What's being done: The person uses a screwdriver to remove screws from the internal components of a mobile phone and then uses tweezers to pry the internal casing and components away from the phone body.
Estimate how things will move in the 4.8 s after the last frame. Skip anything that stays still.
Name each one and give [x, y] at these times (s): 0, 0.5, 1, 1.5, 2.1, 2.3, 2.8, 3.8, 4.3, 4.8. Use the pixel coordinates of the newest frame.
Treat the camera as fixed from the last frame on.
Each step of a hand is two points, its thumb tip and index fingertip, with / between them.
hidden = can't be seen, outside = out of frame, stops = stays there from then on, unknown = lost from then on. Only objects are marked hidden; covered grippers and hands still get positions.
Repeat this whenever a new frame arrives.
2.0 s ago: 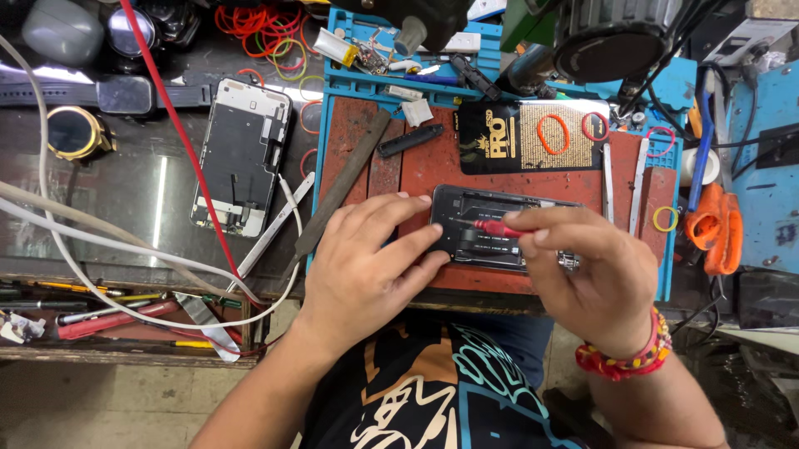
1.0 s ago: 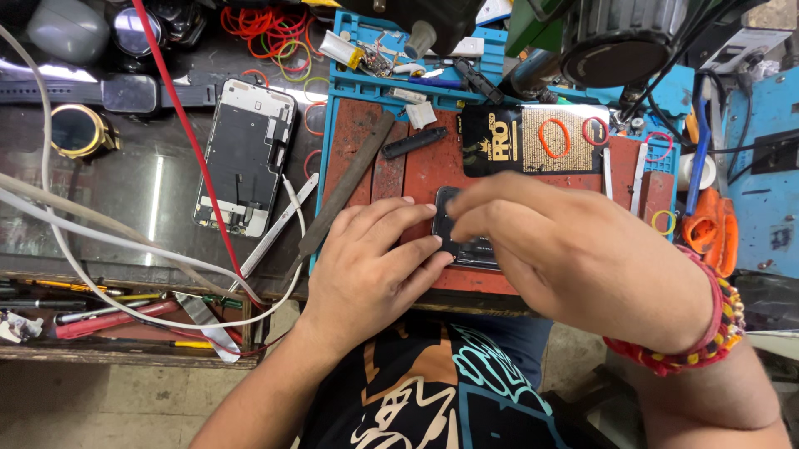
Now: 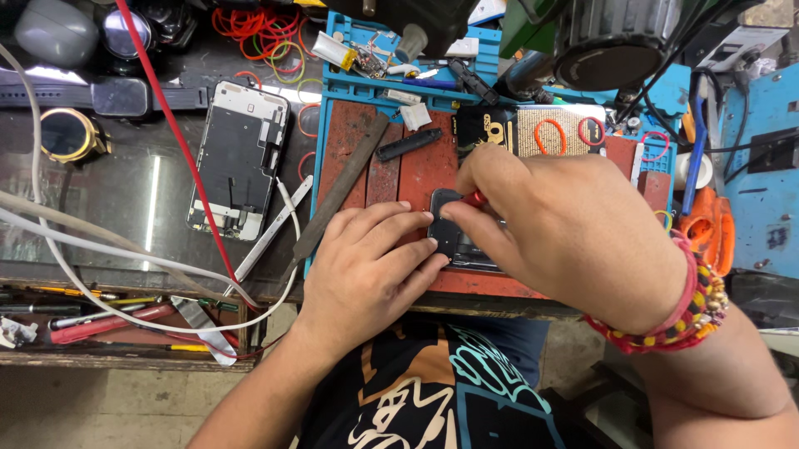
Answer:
red precision screwdriver: [476, 198] [470, 208] [481, 199] hidden hidden hidden [584, 258] [665, 205] [656, 204] [653, 205]
right hand: [453, 215]/[482, 188] [460, 229]/[473, 204] [459, 221]/[468, 165] [459, 235]/[457, 216] [461, 241]/[469, 218] [463, 244]/[466, 219] [544, 267]/[591, 228] [650, 202]/[681, 195] [640, 200]/[671, 195] [638, 200]/[666, 195]

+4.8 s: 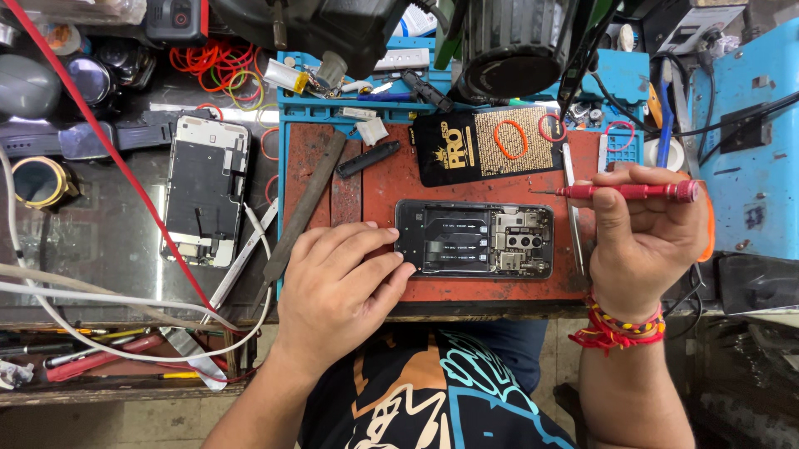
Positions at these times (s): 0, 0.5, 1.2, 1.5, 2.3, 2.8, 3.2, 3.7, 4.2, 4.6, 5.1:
red precision screwdriver: [622, 192] [621, 190] [616, 190] [620, 194] [625, 251] [628, 255] [620, 254] [637, 266] [597, 290] [577, 297] [576, 297]
left hand: [407, 270]/[394, 261] [407, 272]/[394, 263] [407, 272]/[394, 263] [405, 269]/[392, 260] [411, 276]/[405, 256] [493, 312]/[498, 254] [510, 310]/[511, 246] [509, 313]/[511, 247] [521, 308]/[510, 257] [509, 299]/[508, 275] [505, 298]/[502, 278]
right hand: [606, 189]/[633, 181] [606, 186]/[637, 174] [600, 189]/[625, 180] [602, 189]/[629, 181] [618, 251]/[649, 234] [620, 253]/[652, 241] [607, 254]/[640, 244] [635, 260]/[665, 258] [587, 294]/[624, 272] [575, 305]/[606, 279] [572, 309]/[600, 283]

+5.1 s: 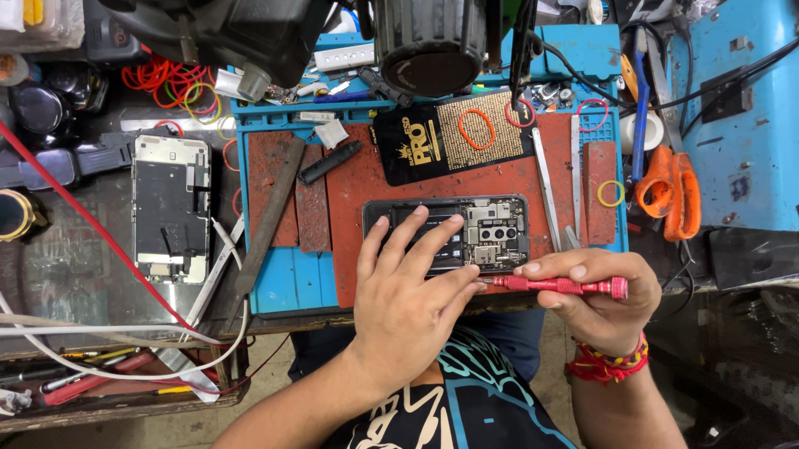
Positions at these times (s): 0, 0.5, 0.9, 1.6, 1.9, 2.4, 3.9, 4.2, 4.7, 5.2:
red precision screwdriver: [553, 284] [548, 286] [550, 285] [611, 234] [596, 229] [587, 235] [594, 228] [595, 228] [595, 220] [579, 230]
left hand: [477, 291]/[473, 271] [476, 292]/[471, 272] [484, 293]/[471, 252] [484, 288]/[469, 246] stops
right hand: [550, 297]/[577, 269] [543, 298]/[567, 272] [547, 295]/[571, 266] [597, 237]/[636, 207] [579, 235]/[617, 203] [573, 246]/[589, 223] [565, 241]/[598, 214] [564, 238]/[597, 215] [561, 230]/[600, 200] [556, 249]/[585, 217]

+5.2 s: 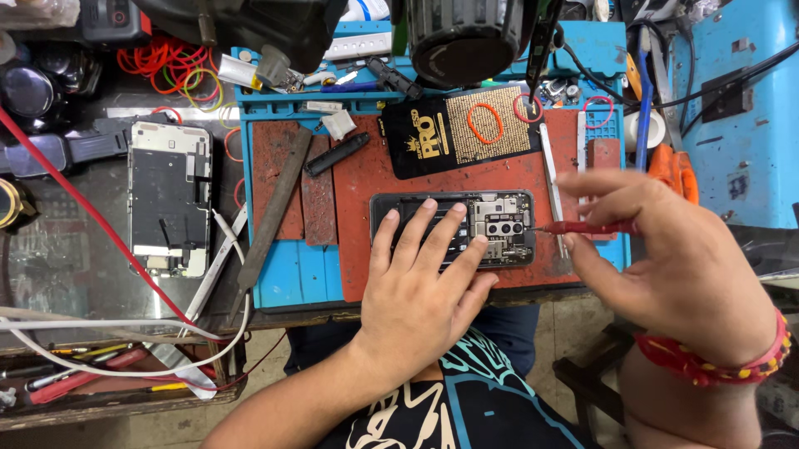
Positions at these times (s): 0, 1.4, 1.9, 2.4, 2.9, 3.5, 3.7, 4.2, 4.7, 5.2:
red precision screwdriver: [592, 227] [601, 227] [600, 237] [590, 252] [624, 253] [607, 263] [614, 262] [606, 264] [621, 283] [627, 311]
left hand: [491, 284]/[479, 241] [489, 282]/[484, 234] [489, 282]/[484, 234] [489, 281]/[484, 234] [491, 280]/[484, 231] [491, 279]/[482, 225] [492, 280]/[478, 225] [491, 278]/[474, 227] [476, 292]/[473, 233] [387, 283]/[378, 245]
right hand: [569, 245]/[598, 214] [564, 242]/[604, 210] [570, 246]/[600, 227] [569, 255]/[598, 211] [592, 254]/[619, 229] [601, 271]/[585, 252] [614, 270]/[593, 251] [602, 272]/[583, 251] [658, 285]/[601, 272] [671, 293]/[605, 312]

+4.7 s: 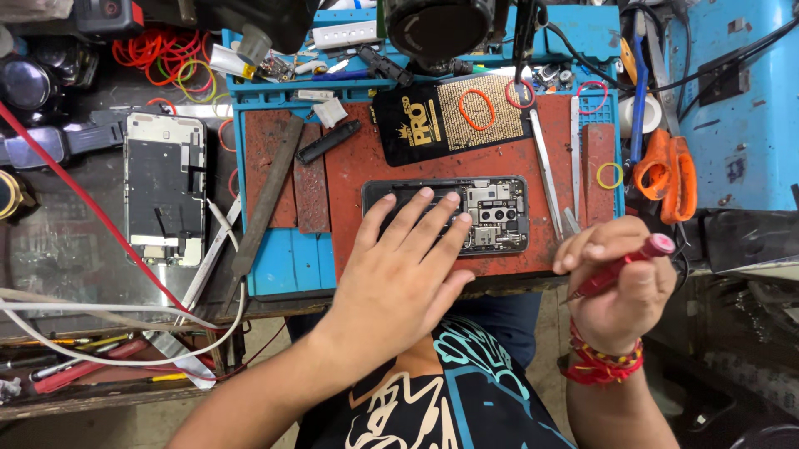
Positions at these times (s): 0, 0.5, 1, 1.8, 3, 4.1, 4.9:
red precision screwdriver: [614, 271] [619, 299] [540, 281] [572, 259] [642, 253] [561, 154] [561, 154]
long steel tweezers: [547, 175] [547, 175] [547, 175] [547, 175] [547, 175] [546, 163] [653, 186]
left hand: [466, 280]/[463, 219] [376, 271]/[367, 232] [380, 271]/[384, 250] [422, 289]/[429, 255] [436, 276]/[439, 250] [434, 274]/[427, 236] [417, 262]/[408, 228]
right hand: [651, 272]/[594, 260] [665, 281]/[598, 301] [574, 293]/[551, 273] [549, 271]/[584, 249] [625, 237]/[625, 230] [548, 193]/[562, 172] [624, 200]/[623, 205]

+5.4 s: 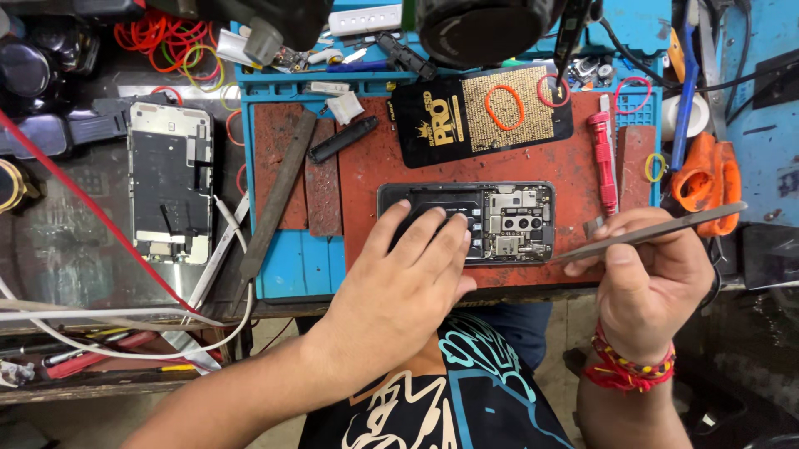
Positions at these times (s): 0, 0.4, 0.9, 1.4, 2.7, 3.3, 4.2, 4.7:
long steel tweezers: [652, 232] [670, 237] [606, 307] [563, 285] [703, 264] [703, 283] [557, 342] [539, 331]
left hand: [466, 293]/[458, 241] [475, 297]/[457, 247] [480, 297]/[468, 230] [464, 296]/[466, 233] [465, 298]/[467, 236] [469, 299]/[473, 231] [442, 273]/[452, 249] [463, 264]/[457, 247]
right hand: [621, 240]/[617, 237] [632, 244]/[635, 238] [568, 277]/[619, 276] [516, 283]/[518, 257] [724, 265]/[684, 231] [771, 308]/[675, 273] [518, 309]/[552, 315] [503, 299]/[536, 306]

